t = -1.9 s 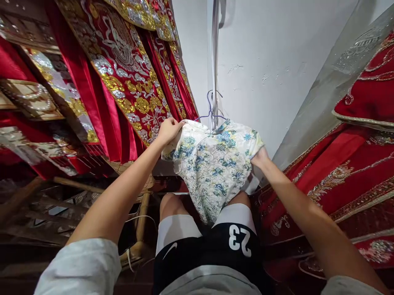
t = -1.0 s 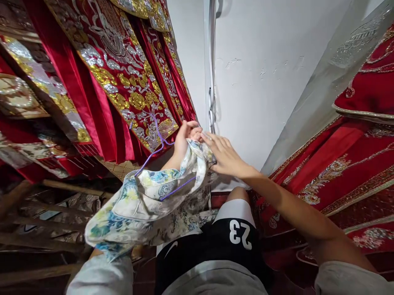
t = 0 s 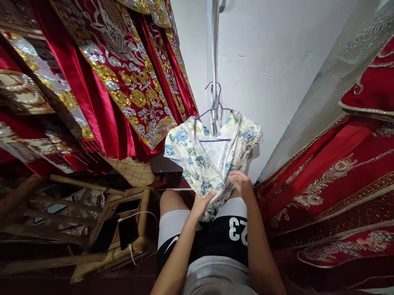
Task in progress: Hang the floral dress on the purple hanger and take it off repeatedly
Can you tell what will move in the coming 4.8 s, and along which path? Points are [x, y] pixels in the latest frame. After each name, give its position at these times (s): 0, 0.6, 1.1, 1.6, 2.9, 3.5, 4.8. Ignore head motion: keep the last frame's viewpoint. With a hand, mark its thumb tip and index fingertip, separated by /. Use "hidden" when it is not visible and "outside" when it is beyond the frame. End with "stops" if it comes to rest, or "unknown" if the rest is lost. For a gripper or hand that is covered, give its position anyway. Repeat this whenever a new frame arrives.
white floral dress: [212, 160] [211, 158] [212, 154] [215, 153] [208, 151] [219, 181] [212, 169]
left hand: [214, 192]/[208, 181] [215, 192]/[209, 182] [214, 189]/[212, 184] [222, 192]/[221, 196] [163, 128]/[165, 129] [205, 164]/[206, 171] [189, 176]/[181, 175]
right hand: [230, 174]/[229, 173] [219, 180]/[222, 185] [213, 187]/[215, 193] [220, 138]/[222, 144] [213, 166]/[215, 171] [212, 169]/[210, 175] unknown

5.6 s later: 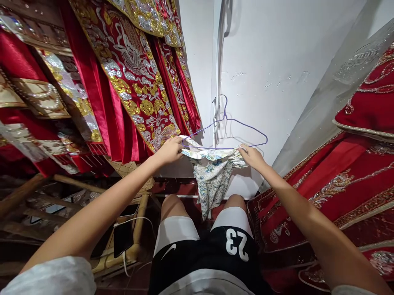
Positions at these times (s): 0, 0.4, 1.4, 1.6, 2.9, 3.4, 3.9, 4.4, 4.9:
white floral dress: [211, 174] [204, 171] [214, 168] [214, 169] [183, 189] [206, 160] [210, 169] [205, 168] [220, 164]
purple wire hanger: [225, 132] [222, 136] [220, 124] [219, 123] [194, 143] [207, 136] [216, 131] stops
left hand: [183, 155]/[185, 154] [195, 132]/[200, 130] [183, 128]/[176, 137] [178, 136]/[173, 144] unknown
right hand: [240, 150]/[240, 154] [226, 157]/[225, 159] unknown

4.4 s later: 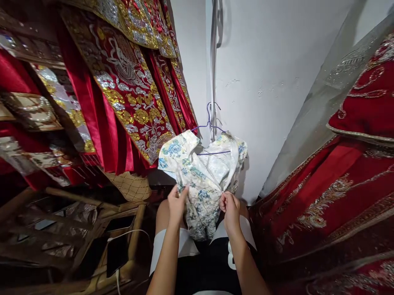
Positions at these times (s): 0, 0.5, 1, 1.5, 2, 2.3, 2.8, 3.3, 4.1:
white floral dress: [203, 176] [218, 171] [214, 167] [211, 169] [211, 173] [215, 174] [207, 175] [218, 211] [219, 186]
left hand: [189, 190]/[186, 188] [213, 208]/[215, 202] [211, 209]/[212, 201] [209, 208]/[207, 210] [217, 191]/[218, 191] [208, 136]/[208, 138] [166, 177]/[171, 177] [220, 190]/[221, 194] [193, 189]/[189, 193]
right hand: [223, 195]/[224, 204] [215, 204]/[213, 212] [213, 204]/[211, 211] [211, 184]/[208, 190] [212, 140]/[209, 145] [216, 148]/[213, 154] [216, 194]/[213, 201] [226, 182]/[210, 192] [228, 152]/[230, 156]

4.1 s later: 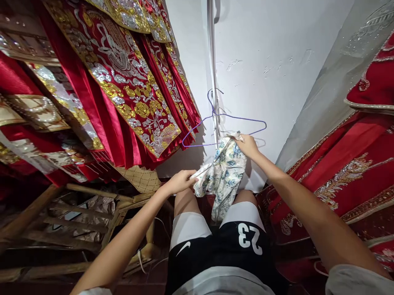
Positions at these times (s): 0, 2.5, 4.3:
white floral dress: [225, 174] [217, 167] [210, 163]
purple wire hanger: [220, 128] [208, 115] [225, 124]
left hand: [199, 177]/[195, 182] [188, 125]/[188, 130] unknown
right hand: [232, 139]/[234, 144] [257, 126]/[244, 135] [243, 145]/[250, 123]

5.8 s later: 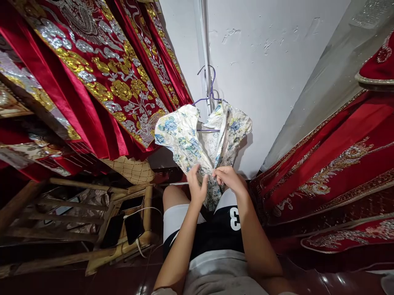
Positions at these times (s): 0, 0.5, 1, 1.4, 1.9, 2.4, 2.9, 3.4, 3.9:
white floral dress: [204, 147] [213, 147] [211, 151] [211, 151] [211, 139] [212, 176] [225, 184] [206, 165] [210, 160]
purple wire hanger: [209, 110] [209, 110] [209, 110] [209, 110] [209, 110] [209, 110] [209, 110] [209, 110] [224, 112]
left hand: [206, 176]/[200, 168] [219, 174]/[220, 176] [207, 116]/[210, 113] [209, 120]/[209, 124] unknown
right hand: [212, 171]/[212, 178] [217, 108]/[220, 116] [212, 114]/[213, 123] [212, 122]/[212, 131] [213, 164]/[213, 172] [222, 161]/[218, 170] [220, 165]/[224, 166] [224, 130]/[218, 127] [234, 137]/[229, 135]

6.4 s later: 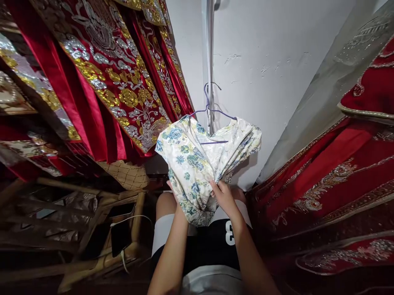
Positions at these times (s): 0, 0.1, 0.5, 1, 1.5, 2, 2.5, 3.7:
white floral dress: [204, 164] [206, 162] [204, 160] [215, 156] [213, 158] [201, 151] [210, 170] [206, 176]
right hand: [210, 181]/[214, 192] [209, 180]/[213, 194] [207, 182]/[206, 192] [207, 138]/[204, 145] [213, 126]/[212, 137] [212, 164]/[210, 172] [217, 175]/[214, 184] [229, 146]/[224, 136]

